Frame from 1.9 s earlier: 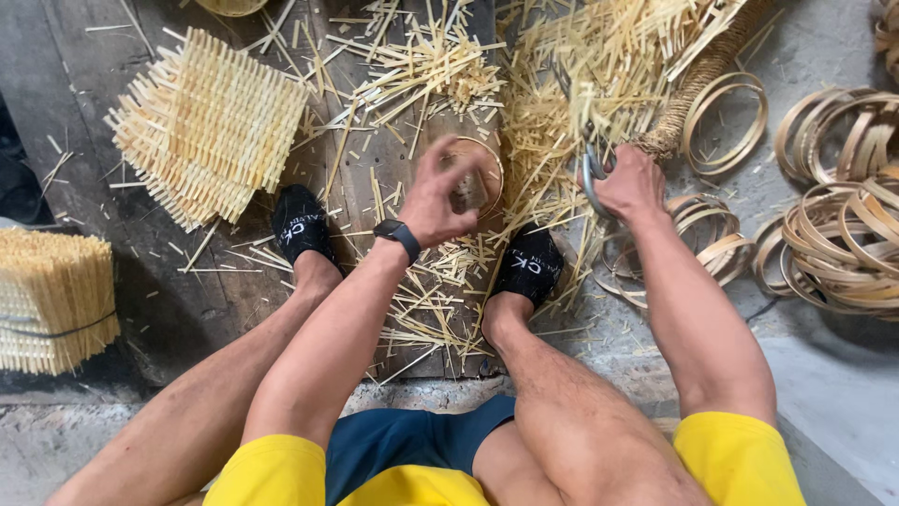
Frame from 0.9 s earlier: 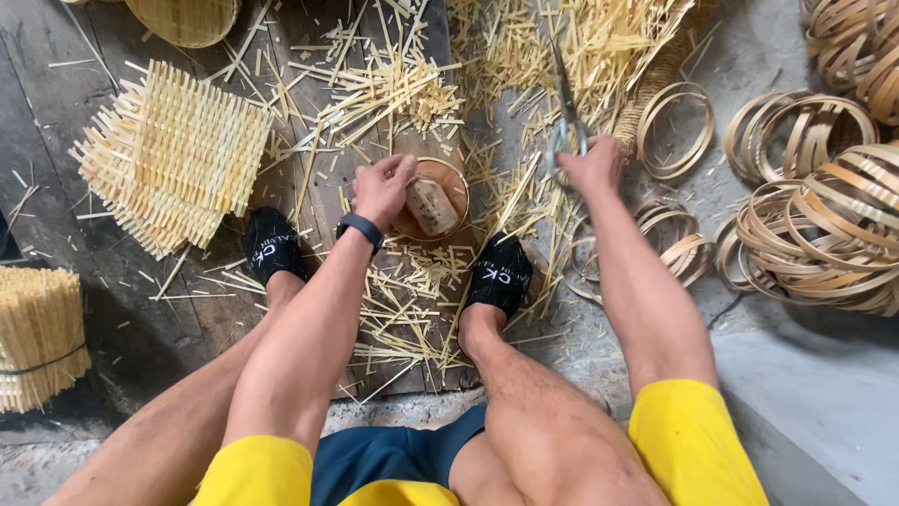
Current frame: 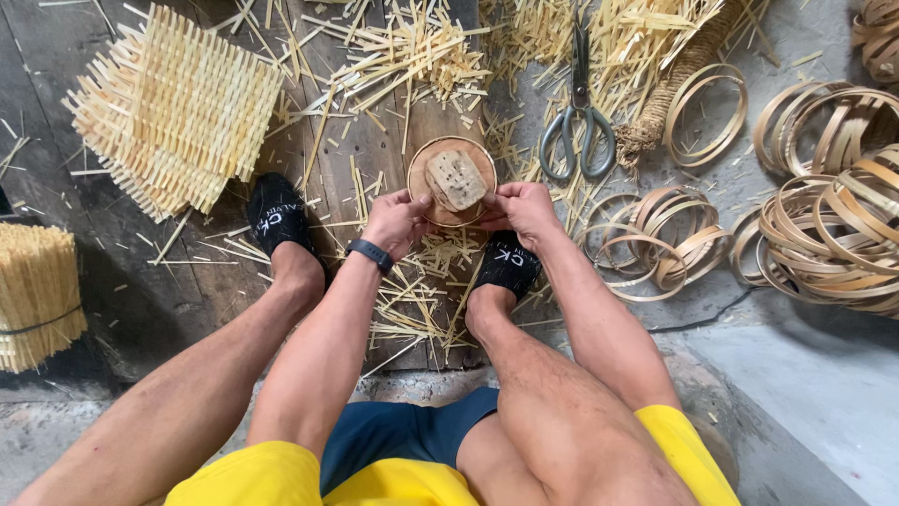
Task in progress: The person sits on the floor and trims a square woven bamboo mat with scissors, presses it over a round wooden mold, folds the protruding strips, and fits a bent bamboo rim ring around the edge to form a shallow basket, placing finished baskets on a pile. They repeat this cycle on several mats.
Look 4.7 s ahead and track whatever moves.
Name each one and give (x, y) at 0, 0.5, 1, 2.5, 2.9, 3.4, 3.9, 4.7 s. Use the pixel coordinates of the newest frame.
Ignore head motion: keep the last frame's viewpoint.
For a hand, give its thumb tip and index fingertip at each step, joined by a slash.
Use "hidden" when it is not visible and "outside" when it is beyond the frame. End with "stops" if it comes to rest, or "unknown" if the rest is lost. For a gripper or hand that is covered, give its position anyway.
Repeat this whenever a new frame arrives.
round wooden mold: (452, 180) (467, 170) (463, 163) (693, 385) (690, 396) (685, 409) (670, 415) (454, 172)
shallow round bamboo basket: (451, 183) (447, 161) (448, 138) hidden hidden hidden hidden hidden
square woven bamboo mat: (199, 101) (199, 101) (199, 101) (199, 101) (199, 101) (199, 101) (199, 101) (195, 83)
left hand: (428, 187)/(434, 185) (438, 175)/(435, 158) (434, 125)/(441, 126) (13, 259)/(12, 229) (96, 385)/(79, 335) (89, 444)/(74, 410) (127, 390)/(139, 356) (150, 146)/(124, 143)
right hand: (482, 189)/(482, 196) (468, 189)/(488, 175) (455, 178)/(469, 175) (650, 418)/(645, 384) (713, 456)/(700, 417) (699, 427)/(681, 390) (684, 429)/(672, 389) (470, 195)/(472, 157)

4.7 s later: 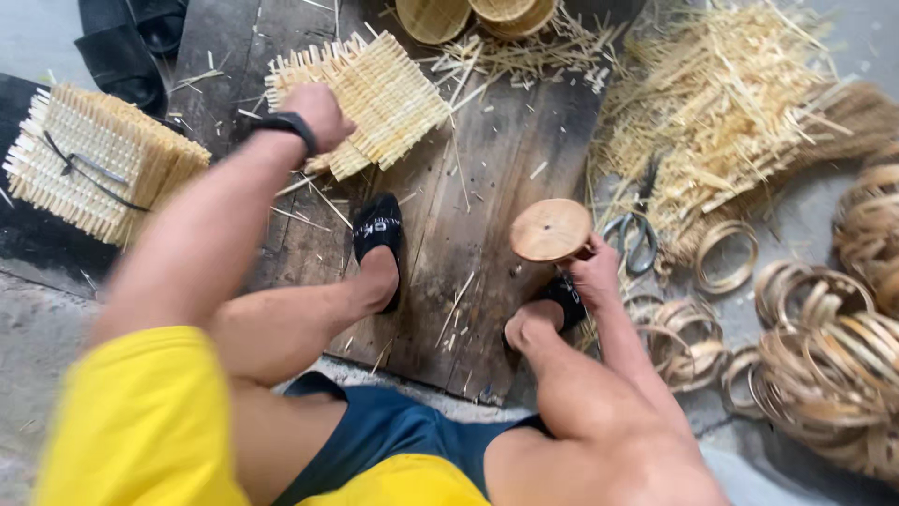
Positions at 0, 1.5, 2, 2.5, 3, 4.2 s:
square woven bamboo mat: (379, 101) (506, 197) (508, 218) (491, 218) (521, 212) (521, 212)
bamboo rim ring: (726, 257) (726, 257) (726, 257) (726, 257) (708, 250) (529, 303)
left hand: (353, 127)/(329, 118) (471, 178)/(462, 165) (487, 204)/(479, 196) (473, 210)/(452, 191) (534, 197)/(529, 180) (542, 195)/(529, 248)
right hand: (558, 252)/(567, 226) (586, 225)/(574, 217) (553, 222)/(562, 213) (640, 243)/(655, 244) (693, 274)/(692, 276) (542, 254)/(549, 252)

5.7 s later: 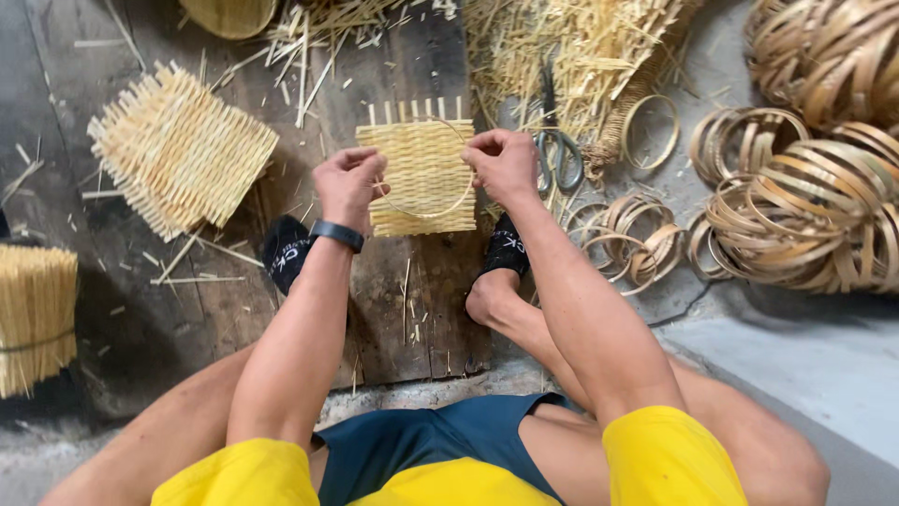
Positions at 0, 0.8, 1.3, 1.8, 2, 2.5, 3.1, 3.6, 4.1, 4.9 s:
large metal scissors: (551, 134) (551, 134) (551, 134) (551, 134) (551, 134) (551, 134) (551, 134) (551, 134) (549, 125) (512, 169)
round wooden mold: hidden hidden hidden hidden hidden hidden hidden (434, 124) (433, 158) (442, 162)
square woven bamboo mat: (417, 174) (417, 174) (417, 174) (417, 174) (417, 174) (429, 161) (425, 164) (457, 147) (440, 162) (443, 162)
left hand: (381, 159)/(375, 150) (381, 173)/(375, 166) (381, 172)/(373, 165) (382, 166)/(374, 161) (407, 151)/(404, 133) (421, 125)/(419, 124) (423, 116)/(420, 122) (433, 166)/(433, 162) (459, 177)/(430, 137) (456, 191)/(444, 144)
right hand: (463, 152)/(468, 148) (456, 161)/(458, 150) (450, 161)/(453, 148) (446, 155)/(452, 144) (429, 183)/(434, 206) (413, 202)/(417, 222) (441, 134)/(448, 146) (602, 140)/(613, 137) (542, 169)/(560, 149) (537, 178)/(548, 171)

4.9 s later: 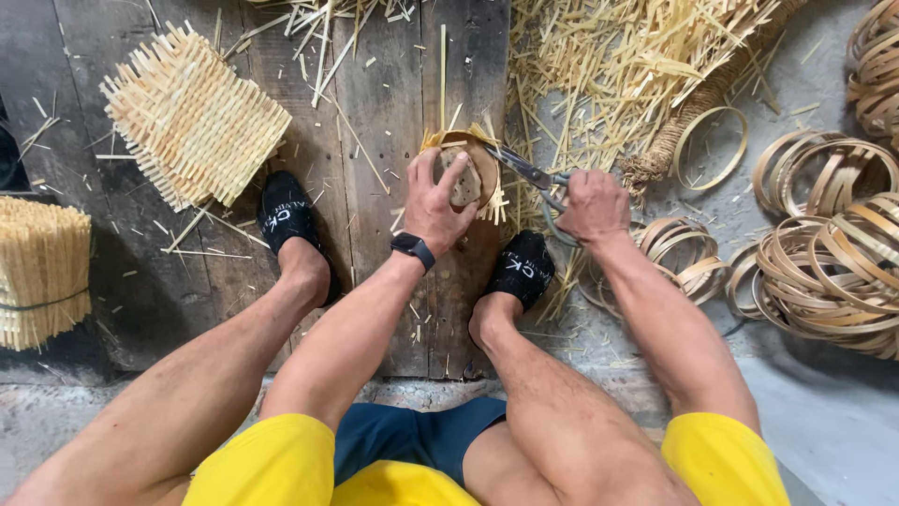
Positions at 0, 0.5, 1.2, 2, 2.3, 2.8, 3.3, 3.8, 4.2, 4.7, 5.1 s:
large metal scissors: (541, 180) (542, 174) (536, 180) (536, 186) (525, 183) (536, 183) (533, 176) (530, 171) (599, 150) (603, 211) (582, 138)
round wooden mold: (461, 173) (457, 172) (460, 182) (455, 184) (460, 188) (462, 183) (459, 185) (454, 181) (454, 175) (441, 166) (447, 180)
square woven bamboo mat: (462, 173) (449, 165) (462, 174) (463, 180) (464, 184) (464, 180) (460, 181) (456, 180) (456, 174) (441, 166) (448, 177)
left hand: (473, 205)/(465, 154) (469, 204)/(453, 146) (445, 203)/(466, 160) (458, 216)/(482, 192) (455, 221)/(484, 202) (456, 215)/(474, 162) (439, 210)/(476, 177) (451, 220)/(468, 187) (470, 206)/(451, 163) (448, 166)/(423, 157) (444, 137)/(436, 126)
right hand: (567, 194)/(580, 189) (562, 184)/(577, 177) (556, 190)/(570, 182) (556, 188)/(569, 182) (548, 193)/(564, 181) (563, 188)/(574, 183) (564, 180)/(575, 180) (571, 178)/(576, 182) (571, 166)/(607, 172) (597, 226)/(603, 213) (566, 169)/(596, 148)

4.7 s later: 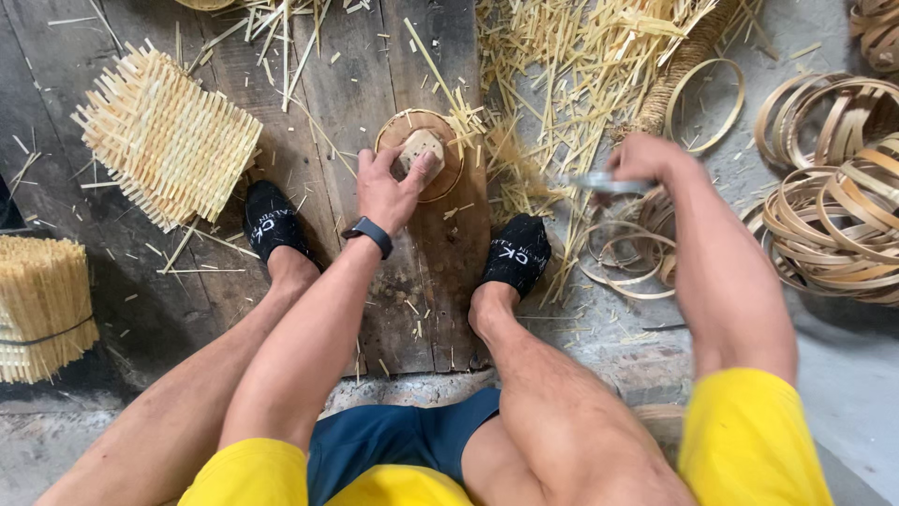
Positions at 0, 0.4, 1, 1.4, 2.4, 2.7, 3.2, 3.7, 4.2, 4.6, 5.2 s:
large metal scissors: (597, 183) (567, 108) stops
round wooden mold: (420, 155) (430, 167) (454, 193) (444, 178) (435, 179) (415, 169) (406, 183) (395, 181) (388, 179) (371, 173) (371, 173)
square woven bamboo mat: (420, 155) (429, 166) (454, 191) (445, 181) (450, 154) (443, 141) outside outside outside hidden hidden
square woven bamboo mat: (173, 138) (173, 138) (173, 138) (173, 138) (173, 138) (173, 138) (173, 138) (173, 138) (173, 138) (164, 112) (340, 101)
left hand: (427, 154)/(402, 147) (419, 124)/(411, 114) (447, 140)/(447, 134) (421, 189)/(430, 191) (446, 151)/(442, 142) (427, 128)/(434, 131) outside (423, 189)/(435, 174) (353, 155)/(363, 145) (213, 139)/(192, 119) (338, 174)/(352, 146)
right hand: (592, 199)/(597, 185) (552, 143)/(582, 117) (483, 166)/(487, 163) (473, 192)/(480, 195) (450, 191)/(472, 188) (449, 185)/(461, 179) (490, 177)/(471, 176) (451, 171)/(455, 149) (463, 196)/(471, 187) (456, 185)/(454, 181) (489, 145)/(469, 151)

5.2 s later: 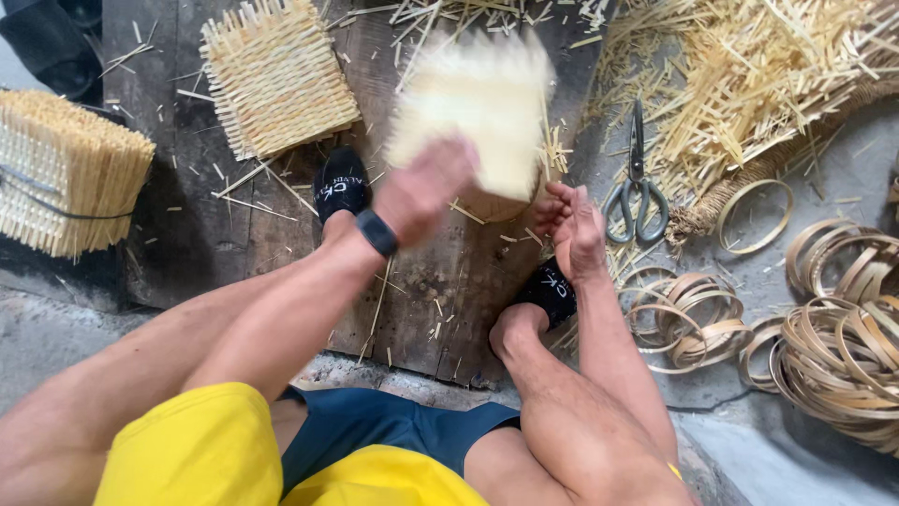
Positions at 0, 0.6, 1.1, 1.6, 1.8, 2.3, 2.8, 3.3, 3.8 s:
square woven bamboo mat: (468, 115) (498, 178) (463, 203) (494, 202) stops
bamboo rim ring: (754, 216) (754, 216) (754, 216) (760, 201) (613, 195) (545, 230) (526, 198) (488, 201) (482, 202)
left hand: (437, 175)/(466, 157) (465, 168)/(456, 157) (436, 203)/(428, 185) (498, 169)/(485, 142) (551, 119)/(575, 131) (512, 145)/(496, 171) (471, 126)/(457, 170) (448, 162)/(446, 157) (447, 183)/(442, 174)
right hand: (574, 196)/(551, 195) (535, 192)/(542, 184) (557, 207)/(566, 196) (738, 212)/(737, 209) (706, 239)/(683, 238) (624, 166)/(633, 228) (611, 151)/(614, 203) (535, 194)/(540, 189) (524, 199)/(531, 191)

